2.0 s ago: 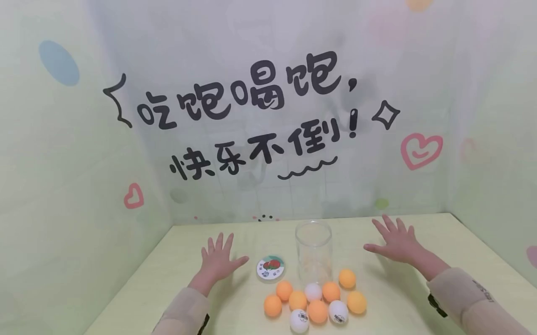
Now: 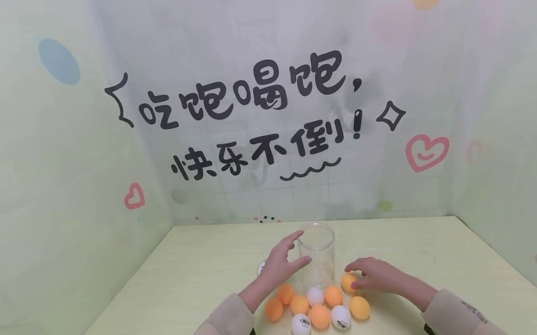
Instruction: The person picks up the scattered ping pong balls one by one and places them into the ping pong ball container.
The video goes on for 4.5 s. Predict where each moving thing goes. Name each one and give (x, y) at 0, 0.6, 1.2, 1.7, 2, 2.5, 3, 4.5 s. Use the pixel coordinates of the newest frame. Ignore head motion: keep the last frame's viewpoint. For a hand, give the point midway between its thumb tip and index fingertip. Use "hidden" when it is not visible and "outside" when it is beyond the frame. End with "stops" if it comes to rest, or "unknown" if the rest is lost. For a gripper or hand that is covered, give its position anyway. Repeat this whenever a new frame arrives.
yellow-orange ping pong ball: (350, 282) (349, 282) (348, 282) (349, 277) (352, 265) (354, 241) (355, 222) (320, 222)
right hand: (340, 280) (339, 282) (337, 283) (339, 278) (342, 266) (344, 243) (345, 224) (313, 223)

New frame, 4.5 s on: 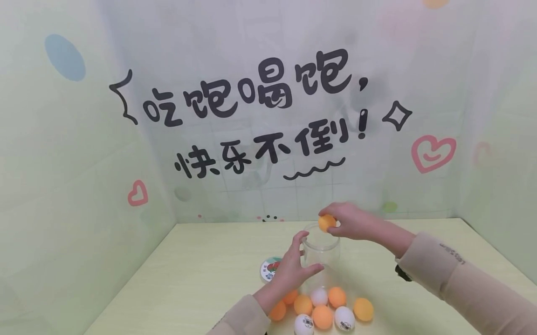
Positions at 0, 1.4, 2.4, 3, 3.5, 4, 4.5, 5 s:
yellow-orange ping pong ball: (326, 222) (327, 266) stops
right hand: (317, 223) (313, 231) (337, 251) (346, 294) (352, 311) (355, 314) (356, 313) (357, 304)

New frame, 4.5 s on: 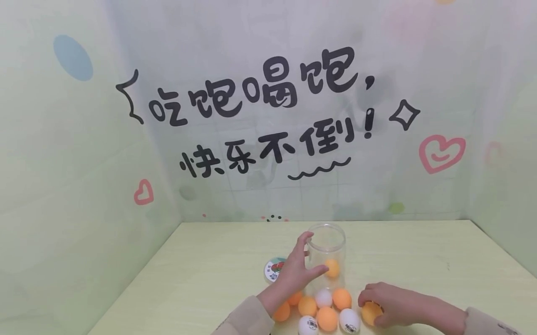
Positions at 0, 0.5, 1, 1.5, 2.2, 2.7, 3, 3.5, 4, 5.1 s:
yellow-orange ping pong ball: (373, 314) (374, 304) (375, 290) (375, 271) (372, 246) (369, 232) (365, 226) (356, 219) (346, 219) (330, 222)
right hand: (361, 316) (362, 307) (363, 292) (360, 275) (358, 249) (355, 235) (351, 229) (344, 221) (336, 219) (320, 223)

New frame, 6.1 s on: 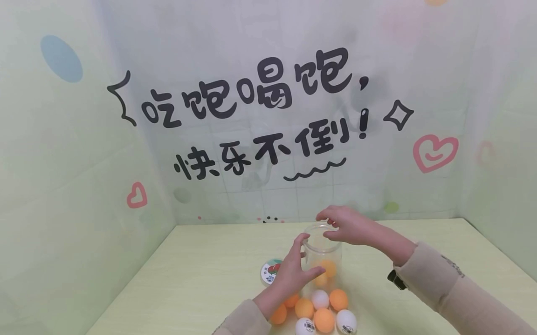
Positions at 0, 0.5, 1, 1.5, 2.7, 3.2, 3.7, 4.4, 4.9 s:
white ping pong ball with logo: (347, 322) (347, 322) (347, 322) (347, 322) (346, 323) (348, 326) (349, 317) (353, 288) (354, 271)
right hand: (314, 228) (327, 236) (332, 261) (332, 289) (337, 326) (339, 332) (338, 319) (340, 290) (341, 273)

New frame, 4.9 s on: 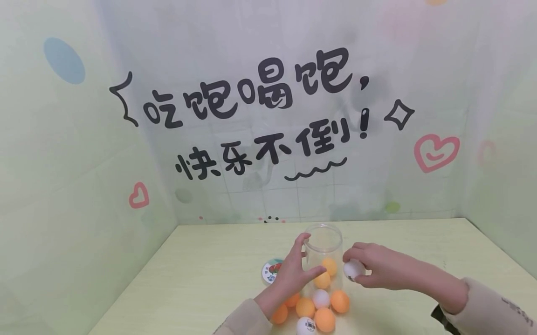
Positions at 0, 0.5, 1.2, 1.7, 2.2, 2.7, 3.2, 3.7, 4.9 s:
white ping pong ball with logo: (354, 270) (353, 252) (344, 227) (334, 227) (328, 230) (325, 234) (316, 264) stops
right hand: (341, 272) (342, 254) (334, 230) (324, 228) (319, 232) (317, 235) (318, 235) (329, 268) (333, 303)

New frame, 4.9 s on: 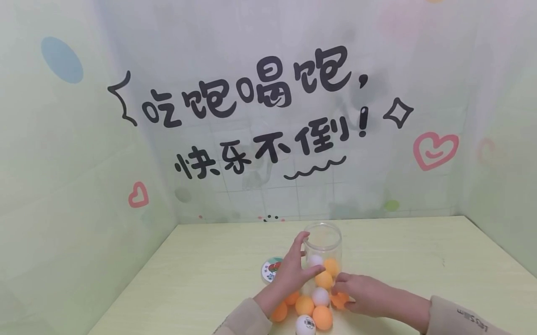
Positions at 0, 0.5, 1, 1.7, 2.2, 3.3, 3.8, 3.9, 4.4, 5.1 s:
deep orange ping pong ball: (340, 299) (344, 306) (345, 307) (353, 293) (360, 277) (361, 238) (356, 225) (354, 224) (339, 220) (325, 226)
right hand: (332, 302) (334, 309) (333, 309) (342, 297) (348, 281) (348, 240) (343, 228) (342, 226) (328, 222) (314, 228)

